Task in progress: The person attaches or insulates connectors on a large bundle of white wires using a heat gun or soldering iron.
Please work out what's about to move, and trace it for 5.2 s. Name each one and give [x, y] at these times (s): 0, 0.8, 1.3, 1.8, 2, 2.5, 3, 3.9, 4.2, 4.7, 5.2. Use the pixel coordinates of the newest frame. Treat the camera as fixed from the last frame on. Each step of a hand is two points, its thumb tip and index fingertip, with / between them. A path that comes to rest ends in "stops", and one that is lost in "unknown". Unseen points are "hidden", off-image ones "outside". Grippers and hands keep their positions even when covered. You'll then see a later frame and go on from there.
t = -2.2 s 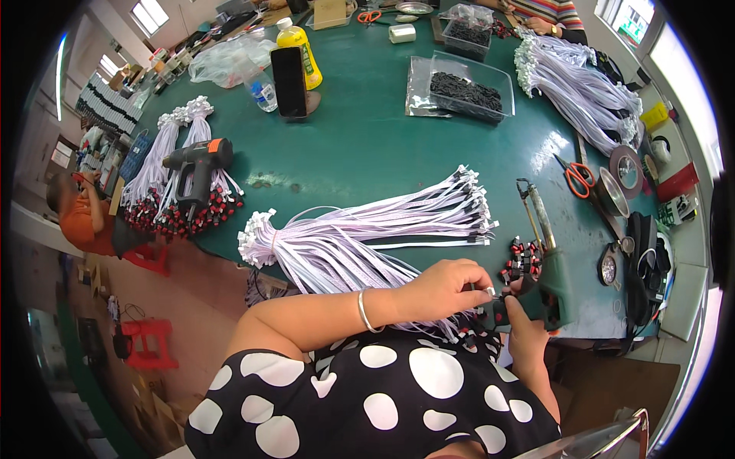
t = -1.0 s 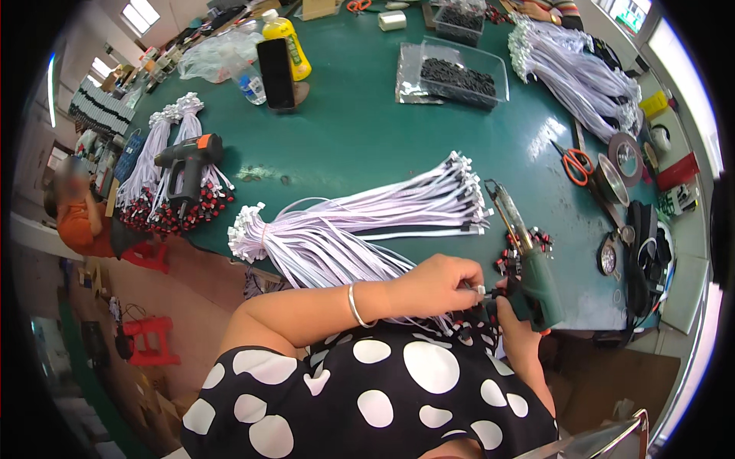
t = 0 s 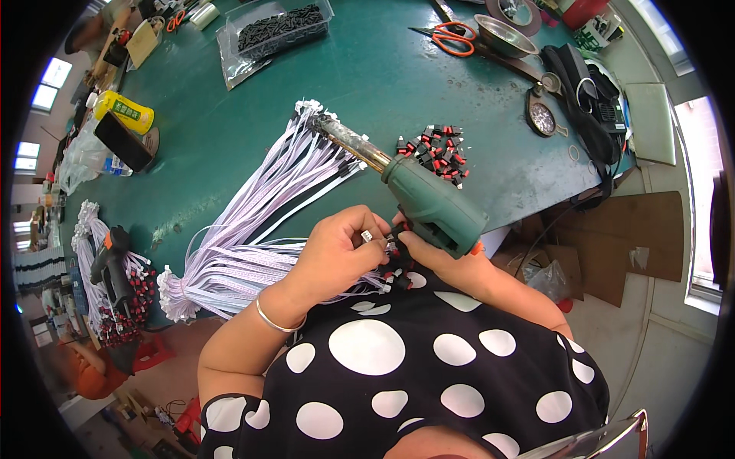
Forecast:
green soldering gun: [425, 197] [493, 300] [488, 295] [497, 298] [515, 251] [448, 203] [445, 213] [562, 155] [436, 123] [475, 113] [556, 156]
white ribbon wire with plug: [363, 238] [367, 223] [366, 225] [364, 228] [368, 237] [367, 250] [394, 245] [378, 258] [384, 283] hidden hidden
red and black push switch: [393, 240] [396, 210] [396, 212] [394, 217] [401, 226] [416, 243] [416, 243] [409, 264] [410, 282] hidden hidden
left hand: [381, 245]/[377, 245] [383, 225]/[376, 229] [382, 228]/[375, 232] [380, 233]/[374, 233] [387, 243]/[379, 242] [381, 256]/[374, 244] [388, 251]/[381, 248] [386, 263]/[387, 257] [385, 293]/[392, 281] [342, 219]/[339, 206] [335, 194]/[329, 190]
right hand: [400, 240]/[407, 197] [469, 302]/[477, 278] [462, 299]/[467, 280] [476, 303]/[475, 275] [469, 266]/[467, 249] [419, 251]/[418, 230] [417, 254]/[430, 214] [519, 182]/[528, 152] [463, 140]/[450, 89] [483, 138]/[475, 99] [509, 206]/[524, 158]

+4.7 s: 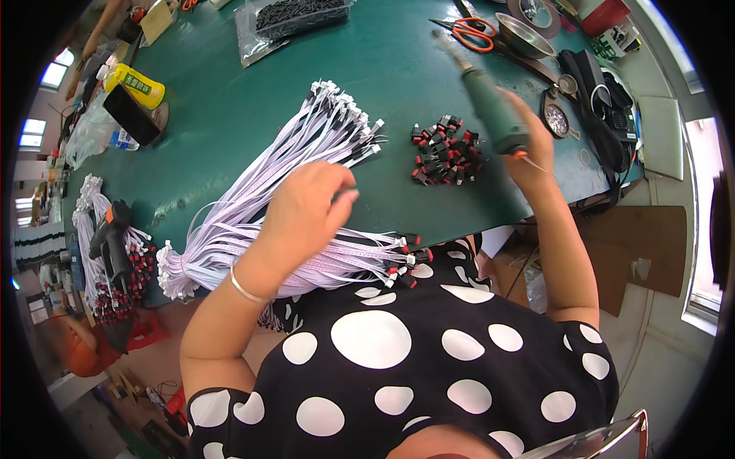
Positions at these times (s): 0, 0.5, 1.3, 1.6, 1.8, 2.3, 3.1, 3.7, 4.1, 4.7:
green soldering gun: [490, 107] [568, 155] [478, 190] [456, 167] [451, 171] [448, 174] [441, 171] [439, 169] [435, 171] [431, 173]
white ribbon wire with plug: hidden [358, 169] [365, 221] [362, 226] [378, 234] [375, 240] [363, 231] [379, 235] [376, 244] [373, 247]
red and black push switch: hidden hidden [436, 241] [412, 218] [409, 218] [406, 220] [398, 224] stops
left hand: [352, 202]/[349, 189] [345, 177]/[339, 172] [370, 226]/[371, 208] [371, 232]/[378, 222] [372, 236]/[374, 230] [368, 236]/[375, 234] [378, 238]/[375, 233] [375, 235]/[375, 234] [371, 240]/[369, 240] [370, 238]/[368, 237]
right hand: [497, 132]/[492, 93] [519, 201]/[536, 155] [442, 249]/[447, 192] [423, 229]/[422, 188] [416, 228]/[412, 202] [412, 228]/[408, 206] [407, 223]/[408, 204] [407, 226]/[405, 209] stops

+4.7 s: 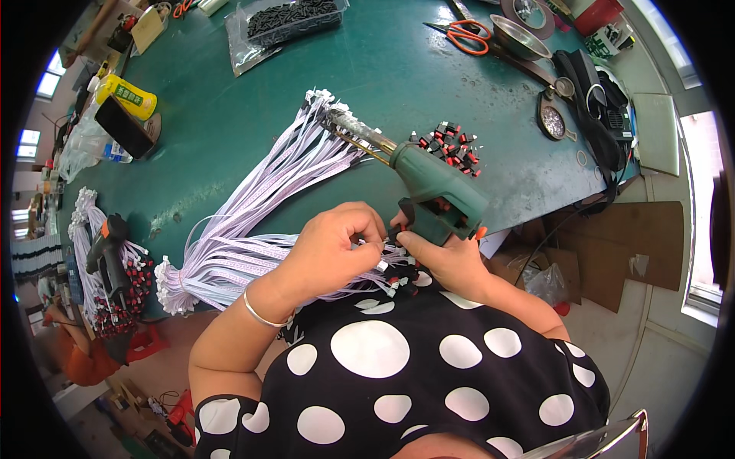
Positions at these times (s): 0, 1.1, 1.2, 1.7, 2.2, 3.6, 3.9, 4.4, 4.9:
green soldering gun: [431, 181] [509, 288] [500, 293] [494, 290] [520, 286] [450, 176] [438, 167] [429, 172] [425, 169]
white ribbon wire with plug: [374, 257] [380, 226] [379, 227] [380, 229] [379, 225] [392, 237] [366, 229] [367, 237] [369, 231]
red and black push switch: [394, 234] [391, 211] [389, 211] [391, 214] [388, 214] hidden [396, 233] stops
left hand: [371, 248]/[369, 248] [377, 226]/[370, 232] [376, 227]/[369, 232] [373, 232]/[368, 236] [373, 231]/[368, 235] [386, 245]/[387, 231] [368, 240]/[364, 230] [370, 247]/[365, 241] [373, 240]/[366, 238]
right hand: [402, 236]/[400, 219] [497, 288]/[473, 267] [481, 295]/[467, 276] [474, 300]/[471, 282] [487, 310]/[479, 270] [419, 232]/[419, 204] [406, 237]/[399, 211] [403, 228]/[399, 218] [402, 230]/[399, 218]

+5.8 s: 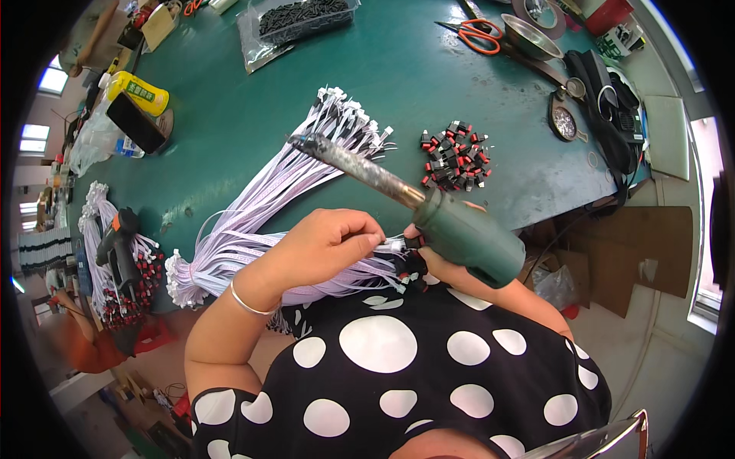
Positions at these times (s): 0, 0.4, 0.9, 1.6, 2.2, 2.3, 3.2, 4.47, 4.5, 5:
green soldering gun: [455, 229] [451, 191] [437, 203] [448, 162] [441, 170] [439, 171] [450, 210] [432, 175] stops
white ribbon wire with plug: [382, 243] [381, 243] [389, 245] [366, 235] [369, 235] [369, 234] [369, 227] [381, 239] stops
red and black push switch: [412, 243] [410, 238] [410, 237] [409, 229] [404, 230] [403, 231] [406, 241] stops
left hand: [373, 238]/[374, 241] [378, 245]/[375, 242] [380, 244]/[381, 242] [382, 242]/[370, 233] [376, 241]/[370, 231] [379, 241]/[373, 231] [384, 243]/[381, 235] [389, 247]/[383, 242] stops
right hand: [422, 251]/[410, 227] [416, 244]/[414, 209] [414, 243]/[410, 221] [418, 226]/[415, 208] [412, 233]/[411, 213] [412, 232]/[412, 211] [416, 253]/[411, 222] [416, 235]/[416, 221] stops

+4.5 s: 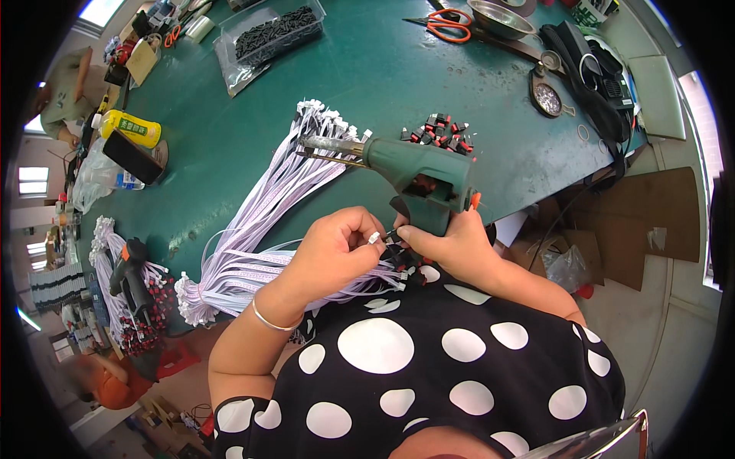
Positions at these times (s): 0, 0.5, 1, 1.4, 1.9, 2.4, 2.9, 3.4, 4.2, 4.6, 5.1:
green soldering gun: [413, 170] [415, 168] [513, 283] [503, 277] [506, 282] [436, 203] [444, 195] [446, 192] [452, 130] [567, 110] [509, 134]
white ribbon wire with plug: [372, 240] [372, 237] [357, 212] [359, 213] [360, 212] [371, 250] [368, 249] [373, 242] [373, 243] hidden hidden
red and black push switch: [394, 235] [397, 233] [384, 204] [385, 205] [387, 205] [400, 244] [406, 238] [405, 236] [422, 234] hidden hidden
red and black push switch: hidden hidden hidden hidden hidden hidden hidden hidden hidden [510, 143] [464, 194]
left hand: [381, 246]/[374, 242] [382, 245]/[375, 243] [373, 217]/[367, 219] [375, 216]/[370, 218] [375, 219]/[369, 220] [380, 256]/[373, 251] [383, 258]/[372, 247] [390, 250]/[385, 240] [356, 233]/[357, 210] [323, 170]/[323, 163] [327, 184]/[324, 175]
right hand: [405, 231]/[404, 218] [407, 231]/[403, 213] [495, 280]/[488, 256] [479, 286]/[481, 260] [483, 286]/[485, 250] [407, 252]/[405, 219] [410, 245]/[408, 229] [413, 240]/[411, 221] [481, 132]/[456, 92] [512, 155]/[523, 121] [474, 197]/[469, 148]

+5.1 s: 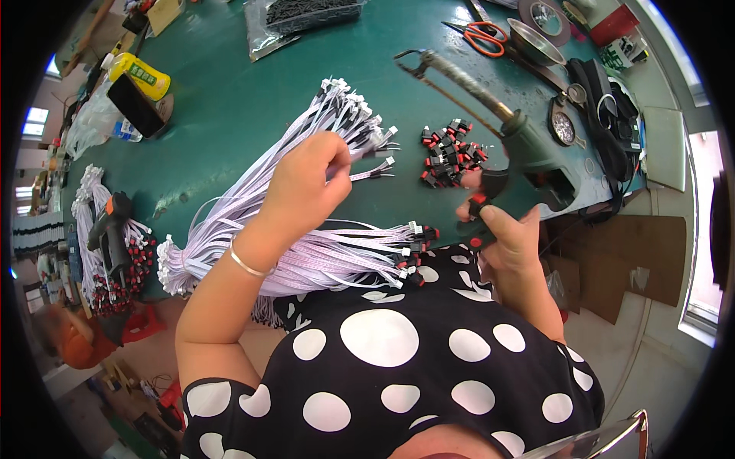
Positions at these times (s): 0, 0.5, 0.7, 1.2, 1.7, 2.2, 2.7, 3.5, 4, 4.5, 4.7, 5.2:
green soldering gun: [531, 155] [477, 166] [462, 169] [450, 160] [446, 158] [511, 281] [490, 286] [458, 202] [453, 183] [436, 191] [429, 188] [471, 135]
white ribbon wire with plug: [347, 154] [365, 220] [363, 226] [367, 225] [372, 229] [359, 197] [361, 196] [367, 219] [358, 224] [363, 222] [362, 213] [346, 194]
red and black push switch: [477, 203] [425, 225] [412, 222] [410, 227] [407, 224] [398, 196] [400, 192] [407, 220] [413, 217] [405, 219] [404, 216] [393, 197]
left hand: [340, 169]/[339, 159] [370, 236]/[380, 225] [377, 239]/[379, 230] [380, 241]/[378, 235] [390, 237]/[382, 231] [384, 207]/[373, 206] [384, 205]/[375, 205] [386, 236]/[376, 233] [380, 237]/[372, 220] [386, 230]/[382, 185] [380, 223]/[377, 175] [374, 197]/[366, 170]
right hand: [487, 208]/[489, 160] [440, 226]/[439, 197] [423, 229]/[425, 208] [420, 211]/[421, 195] [421, 205]/[420, 197] [488, 268]/[495, 243] [484, 280]/[470, 271] [425, 236]/[434, 199] [416, 228]/[430, 187] [413, 225]/[424, 189] [406, 226]/[426, 179] [435, 182]/[437, 168]

